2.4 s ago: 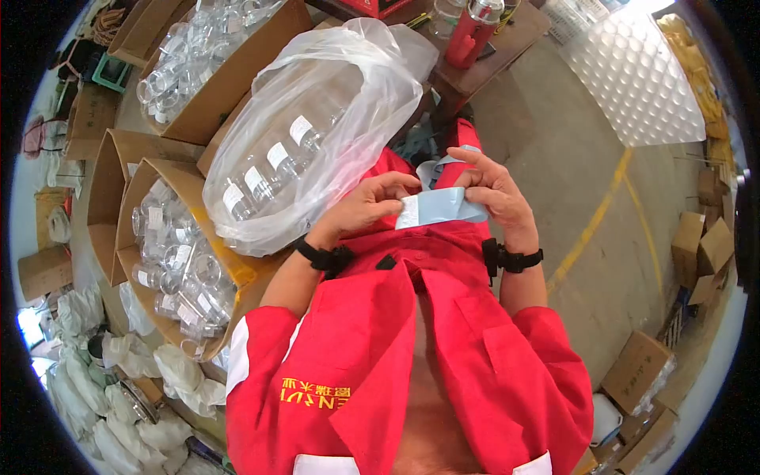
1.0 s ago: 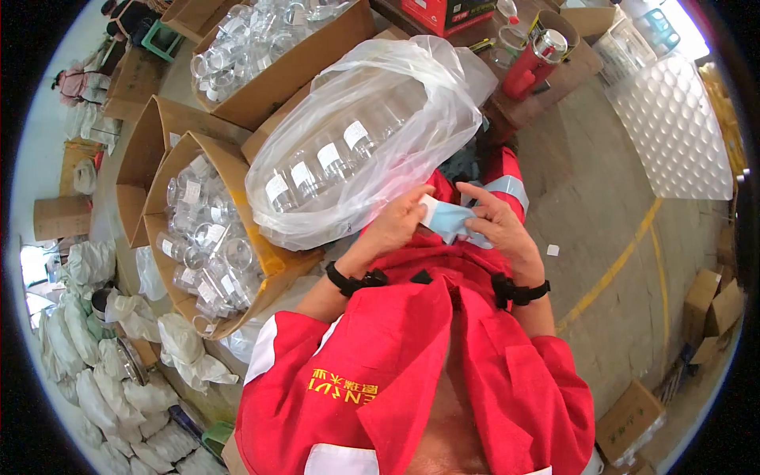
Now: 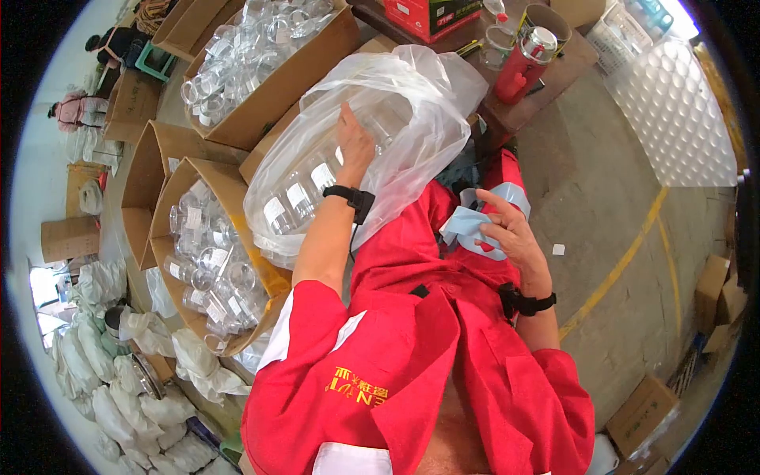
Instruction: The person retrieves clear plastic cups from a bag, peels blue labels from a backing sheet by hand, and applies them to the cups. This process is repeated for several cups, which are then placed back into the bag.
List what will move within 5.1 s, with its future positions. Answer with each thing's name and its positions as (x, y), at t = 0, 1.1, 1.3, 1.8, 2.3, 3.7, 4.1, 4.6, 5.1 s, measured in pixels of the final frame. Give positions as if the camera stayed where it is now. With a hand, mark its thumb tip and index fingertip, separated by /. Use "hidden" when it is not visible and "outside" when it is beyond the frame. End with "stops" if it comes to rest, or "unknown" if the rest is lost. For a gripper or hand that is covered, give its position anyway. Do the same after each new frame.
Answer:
light blue label backing strip: (467, 227) (470, 242) (476, 242) (470, 232) (453, 239) (477, 217) (477, 217) (471, 218) (466, 219)
small white label: hidden hidden (431, 243) (448, 222) (441, 234) hidden hidden hidden hidden
left hand: (362, 128)/(344, 102) (445, 245)/(461, 223) (441, 229)/(460, 202) (453, 237)/(454, 211) (445, 234)/(454, 231) (395, 100)/(395, 81) (404, 104)/(402, 93) (419, 101)/(422, 92) (433, 112)/(436, 99)
right hand: (484, 229)/(478, 194) (495, 240)/(488, 196) (504, 245)/(498, 197) (471, 234)/(472, 191) (455, 240)/(449, 197) (494, 215)/(495, 179) (493, 215)/(494, 180) (487, 218)/(487, 183) (480, 219)/(480, 185)

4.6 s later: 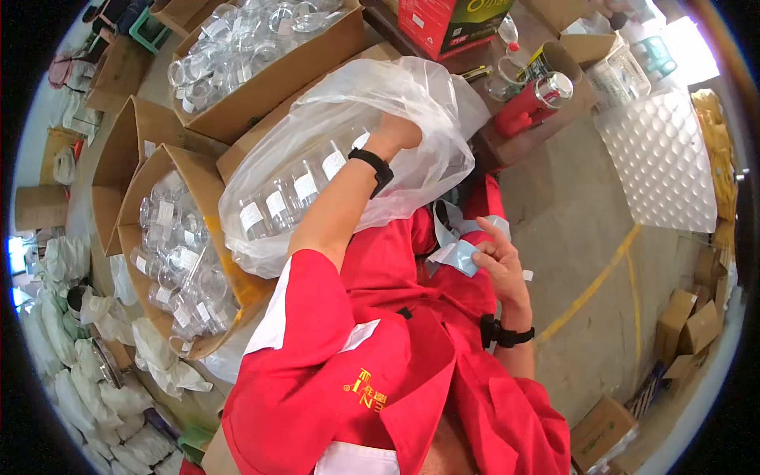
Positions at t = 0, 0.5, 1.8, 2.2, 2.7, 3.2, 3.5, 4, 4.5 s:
light blue label backing strip: (460, 255) (454, 255) (450, 266) (444, 265) (452, 261) (449, 257) (449, 256) (447, 257) (441, 270)
large translucent plastic bag: (354, 160) (357, 163) (344, 172) (344, 172) (351, 163) stops
pair of clear plastic cups: hidden hidden (313, 184) (282, 202) hidden hidden hidden hidden hidden
left hand: (419, 123)/(423, 114) (431, 137)/(437, 124) (301, 213)/(313, 156) (275, 231)/(281, 174) (370, 146)/(374, 121) (380, 140)/(375, 143) (399, 149)/(393, 146) (433, 151)/(426, 141) (405, 163)/(401, 140)
right hand: (476, 257)/(479, 221) (468, 257)/(472, 222) (465, 267)/(465, 233) (459, 265)/(460, 232) (462, 263)/(463, 229) (456, 258)/(453, 227) (456, 255)/(453, 226) (454, 256)/(451, 227) (449, 268)/(446, 234)

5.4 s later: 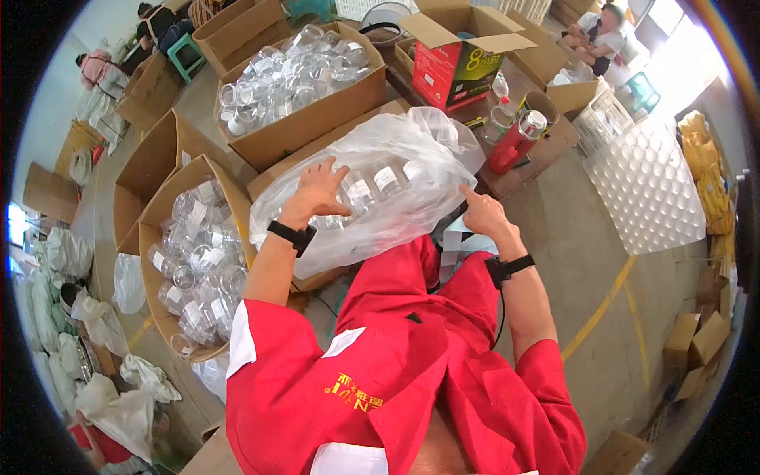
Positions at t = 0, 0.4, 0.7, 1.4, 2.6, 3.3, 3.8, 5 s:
light blue label backing strip: (465, 243) (450, 253) (456, 274) (466, 273) (462, 270) stops
small white label: hidden hidden hidden (449, 264) (310, 223) (300, 206) hidden (313, 195)
left hand: (346, 217)/(346, 170) (359, 217)/(361, 175) (435, 273)/(458, 237) (456, 262)/(472, 244) (303, 225)/(286, 198) (293, 201)/(274, 176) (314, 192)/(284, 183) (456, 264)/(475, 239)
right hand: (474, 214)/(464, 187) (458, 239)/(446, 204) (458, 261)/(447, 222) (466, 266)/(469, 231) (468, 269)/(467, 235) (469, 271)/(469, 237) (468, 270)/(467, 237) (467, 266)/(470, 230)

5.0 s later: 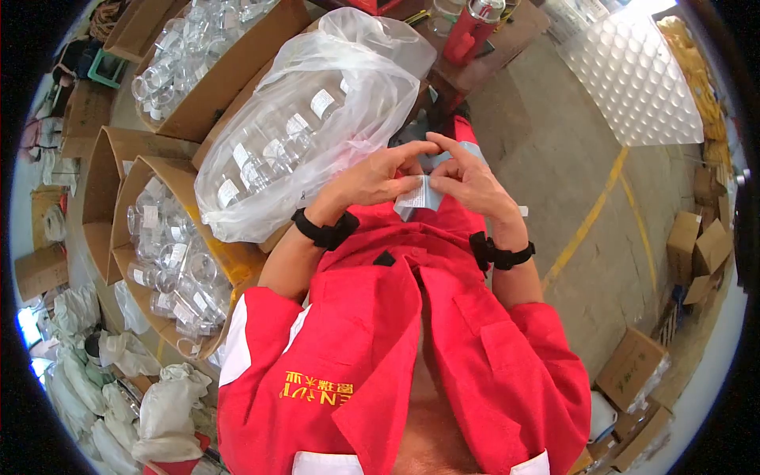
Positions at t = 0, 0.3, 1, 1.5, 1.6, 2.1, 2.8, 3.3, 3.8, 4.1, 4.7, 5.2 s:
light blue label backing strip: (425, 196) (427, 190) (417, 198) (428, 194) (428, 192) (429, 191) (424, 196) (421, 197) (412, 202) (403, 206) (390, 210) (390, 212)
pair of clear plastic cups: (261, 150) (261, 150) (261, 150) (261, 150) (261, 150) (261, 150) (261, 150) (261, 150) (245, 138) (175, 180) (108, 262) (122, 246)
small white label: (241, 154) (241, 154) (241, 154) (241, 154) (241, 154) (241, 154) (241, 154) (241, 154) (229, 140) (169, 167) hidden hidden
small white label: (412, 194) (423, 183) (385, 191) (252, 145) (254, 143) (261, 115) (269, 127) (269, 127) (255, 131) (186, 188) hidden hidden
left hand: (419, 189)/(436, 152) (423, 196)/(421, 171) (387, 195)/(399, 178) (244, 142)/(236, 112) (245, 140)/(238, 112) (260, 124)/(253, 101) (281, 119)/(258, 108) (306, 182)/(294, 165) (262, 148)/(266, 136) (210, 192)/(195, 183) (108, 259)/(106, 269) (206, 225)/(202, 213)
right hand: (433, 188)/(429, 141) (433, 187)/(429, 144) (435, 192)/(422, 149) (439, 184)/(430, 144) (440, 184)/(432, 144) (441, 183)/(434, 143) (437, 188)/(428, 148) (434, 190)/(424, 153) (428, 195)/(416, 158) (416, 196)/(402, 161) (396, 201)/(379, 171) (392, 205)/(375, 174)

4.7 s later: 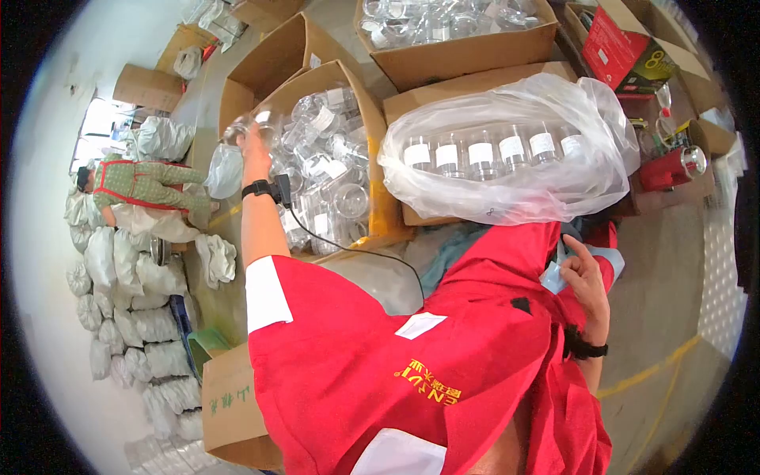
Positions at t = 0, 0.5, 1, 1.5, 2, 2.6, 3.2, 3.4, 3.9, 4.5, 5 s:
light blue label backing strip: (553, 274) (554, 277) (559, 282) (560, 284) (560, 287) (558, 285) (555, 284) (553, 284) (537, 274) (532, 268) (523, 259)
pair of clear plastic cups: (253, 127) (287, 125) (287, 125) (287, 125) (287, 125) (287, 125) hidden hidden hidden hidden hidden
bunch of four clear plastic cups: (465, 152) (465, 152) (465, 152) (465, 152) (462, 150) (460, 149) (465, 146) (448, 133) (274, 147) (282, 146) (282, 146)
left hand: (255, 125)/(242, 131) (404, 175)/(404, 161) (454, 220)/(456, 206) (442, 178)/(440, 174) (437, 166)/(435, 159) (466, 176)/(448, 158) (478, 164)/(466, 142) (459, 149)/(453, 135) (280, 166)/(270, 160) (248, 198)/(240, 200) (227, 195)/(219, 191)
right hand: (563, 271)/(566, 239) (560, 272)/(563, 239) (568, 278)/(571, 246) (569, 281)/(574, 249) (567, 285)/(572, 253) (563, 285)/(567, 254) (560, 284)/(562, 256) (560, 281)/(562, 254) (542, 268)/(540, 239) (532, 260)/(530, 232) (520, 250)/(517, 223)

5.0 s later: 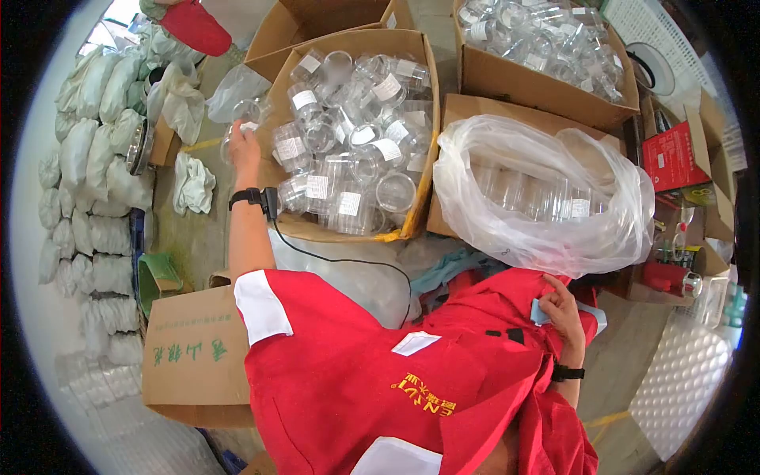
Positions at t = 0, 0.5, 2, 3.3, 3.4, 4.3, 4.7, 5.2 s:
light blue label backing strip: (540, 311) (538, 309) (582, 320) (580, 315) (578, 312) (580, 316) (575, 313) (559, 316)
large translucent plastic bag: (544, 194) (544, 194) (542, 205) (548, 204) (546, 203) (546, 197) (559, 200) (553, 195)
pair of clear plastic cups: (587, 205) (587, 205) (581, 214) (587, 219) (586, 223) (580, 197) (491, 195) (319, 113)
left hand: (246, 129)/(236, 120) (274, 162)/(270, 146) (576, 219)/(572, 215) (597, 236)/(597, 213) (593, 236)/(598, 213) (579, 216)/(583, 203) (476, 209)/(480, 193) (328, 134)/(325, 118)
right hand: (542, 303)/(545, 277) (540, 301)/(542, 275) (597, 310)/(605, 288) (599, 294)/(612, 267) (600, 280)/(612, 254) (600, 310)/(608, 286) (589, 315)/(597, 291) (571, 303)/(575, 278)

